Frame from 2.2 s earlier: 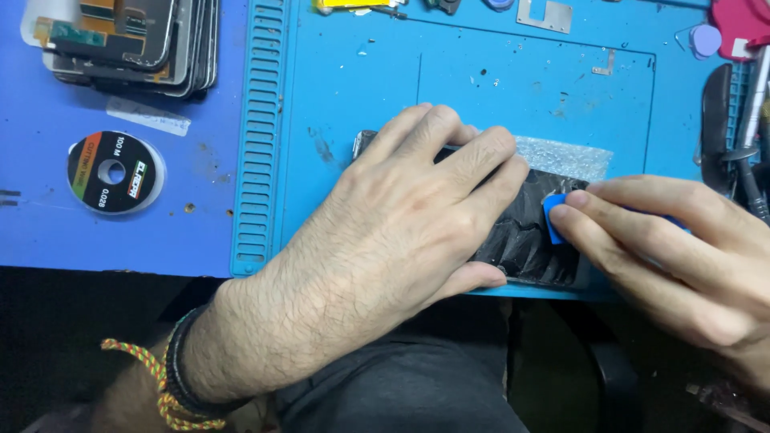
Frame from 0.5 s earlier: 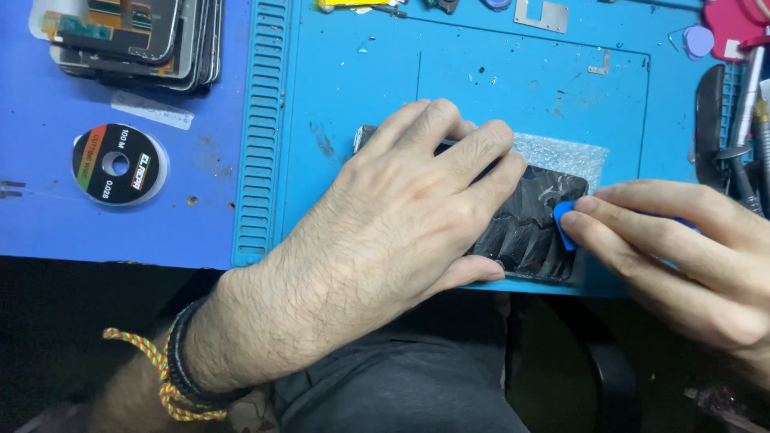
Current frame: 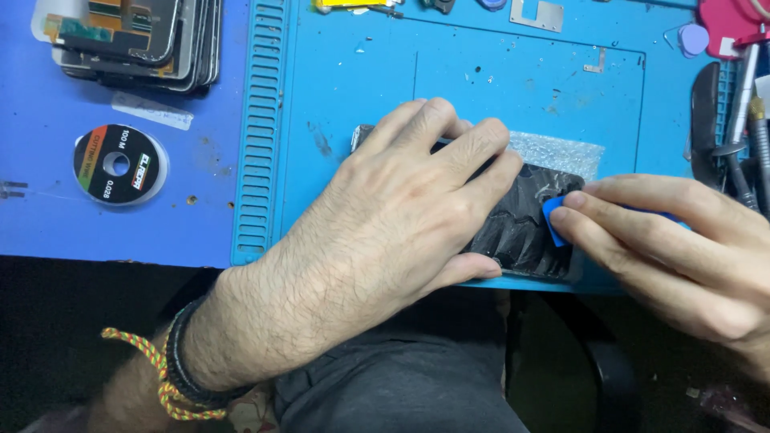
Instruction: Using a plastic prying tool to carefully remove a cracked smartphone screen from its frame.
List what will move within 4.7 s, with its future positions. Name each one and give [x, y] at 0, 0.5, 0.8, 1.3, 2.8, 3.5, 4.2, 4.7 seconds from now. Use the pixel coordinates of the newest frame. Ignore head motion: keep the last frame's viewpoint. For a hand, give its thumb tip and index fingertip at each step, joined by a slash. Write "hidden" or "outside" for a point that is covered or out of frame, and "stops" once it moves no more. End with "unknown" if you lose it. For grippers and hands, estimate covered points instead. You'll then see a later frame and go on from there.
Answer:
blue plastic pry card: [604, 221] [601, 222] [606, 223] [602, 223] [632, 220] [632, 218] [617, 223] [617, 225]
left hand: [489, 274]/[505, 156] [488, 273]/[506, 154] [489, 277]/[503, 159] [488, 276]/[503, 158] [503, 278]/[522, 155] [501, 277]/[520, 151] [499, 280]/[521, 158] [502, 280]/[522, 157]
right hand: [607, 248]/[564, 202] [616, 255]/[566, 204] [613, 251]/[565, 208] [613, 249]/[566, 201] [603, 212]/[609, 193] [597, 209]/[595, 211] [581, 211]/[583, 210] [581, 210]/[581, 208]

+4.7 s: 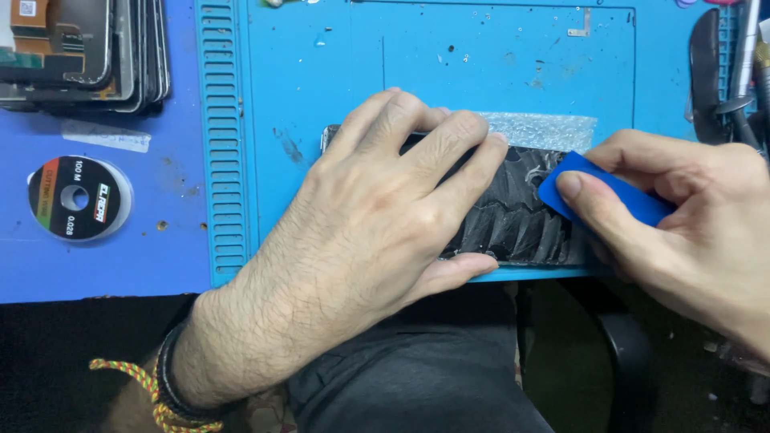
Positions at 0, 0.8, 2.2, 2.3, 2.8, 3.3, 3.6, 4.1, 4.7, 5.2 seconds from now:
blue plastic pry card: [609, 195] [674, 190] [601, 210] [612, 212] [610, 207] [602, 200] [608, 209] [608, 209] [609, 217] [607, 218]
left hand: [485, 270]/[490, 137] [483, 273]/[487, 138] [473, 265]/[473, 140] [471, 266]/[472, 139] [472, 267]/[472, 140] [474, 268]/[475, 141] [474, 269]/[475, 139] [473, 267]/[473, 140] stops
right hand: [569, 183]/[569, 181] [661, 208]/[627, 173] [620, 228]/[550, 193] [622, 241]/[552, 199] [633, 249]/[561, 204] [616, 225]/[553, 205] [614, 222]/[551, 196] [621, 232]/[559, 199] [600, 238]/[547, 208] [587, 215]/[544, 197]

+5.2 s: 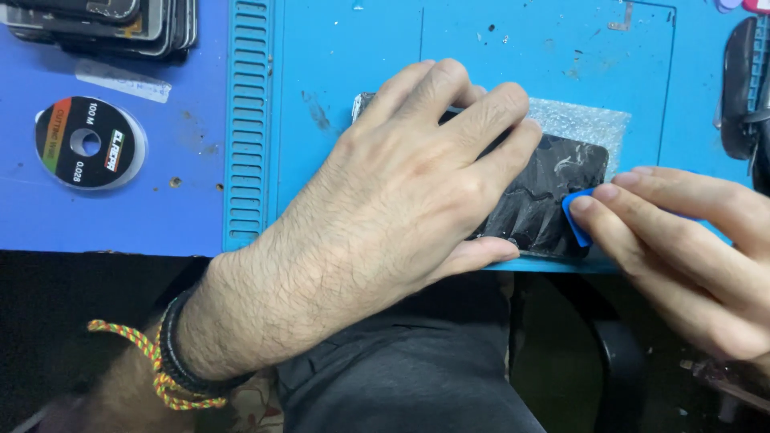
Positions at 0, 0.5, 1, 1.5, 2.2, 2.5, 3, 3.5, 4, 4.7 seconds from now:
blue plastic pry card: [635, 214] [636, 217] [635, 219] [635, 215] [626, 211] [630, 210] [628, 213] [628, 211] [622, 213] [657, 226]
right hand: [613, 211]/[575, 188] [622, 225]/[577, 190] [613, 234]/[573, 193] [617, 238]/[579, 194] [617, 222]/[578, 188] [627, 226]/[582, 194] [621, 227]/[577, 193] [624, 221]/[579, 191] [617, 229]/[572, 189] [656, 259]/[602, 208]

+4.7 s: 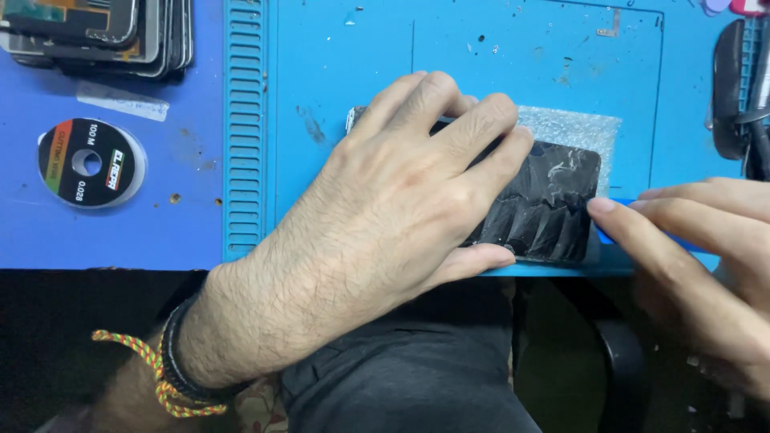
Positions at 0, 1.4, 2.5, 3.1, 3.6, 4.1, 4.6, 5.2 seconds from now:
blue plastic pry card: [650, 226] [626, 228] [623, 222] [621, 222] [619, 218] [616, 214] [636, 218] [614, 213]
right hand: [650, 259]/[595, 210] [615, 253]/[569, 205] [620, 255]/[569, 204] [630, 243]/[571, 196] [626, 247]/[570, 197] [620, 245]/[566, 193] [640, 239]/[606, 199] [613, 250]/[567, 194]

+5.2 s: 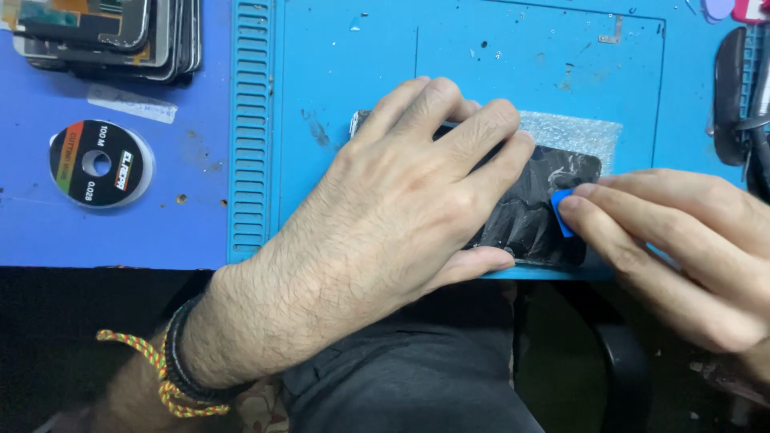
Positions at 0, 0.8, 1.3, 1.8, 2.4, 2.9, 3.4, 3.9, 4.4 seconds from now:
right hand: [619, 253]/[572, 196] [627, 239]/[574, 190] [635, 244]/[579, 190] [640, 240]/[572, 192] [649, 254]/[580, 204] [642, 242]/[578, 193] [632, 235]/[570, 194] [627, 238]/[568, 192] [628, 243]/[569, 198]

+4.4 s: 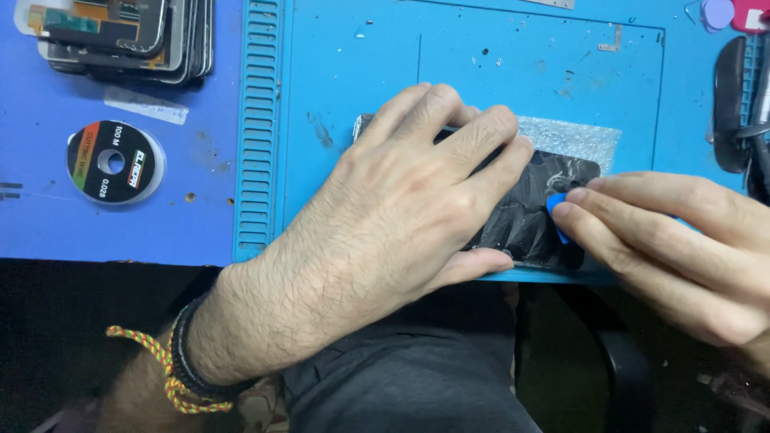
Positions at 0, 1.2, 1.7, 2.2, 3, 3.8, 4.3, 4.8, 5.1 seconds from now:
blue plastic pry card: [614, 218] [621, 221] [715, 186] [664, 207] [652, 187] [633, 198] [638, 217] [623, 201] [619, 213]
left hand: [501, 263]/[513, 141] [497, 267]/[512, 144] [514, 280]/[550, 155] [521, 298]/[545, 178] [517, 275]/[551, 158] [520, 277]/[547, 152] [521, 275]/[542, 149] [508, 246]/[524, 113] [505, 246]/[518, 115]
right hand: [620, 241]/[560, 197] [645, 260]/[579, 198] [698, 182]/[730, 161] [642, 209]/[666, 185] [653, 198]/[677, 173] [627, 213]/[654, 180] [624, 225]/[655, 182] [644, 191]/[647, 169] [633, 207]/[608, 178]

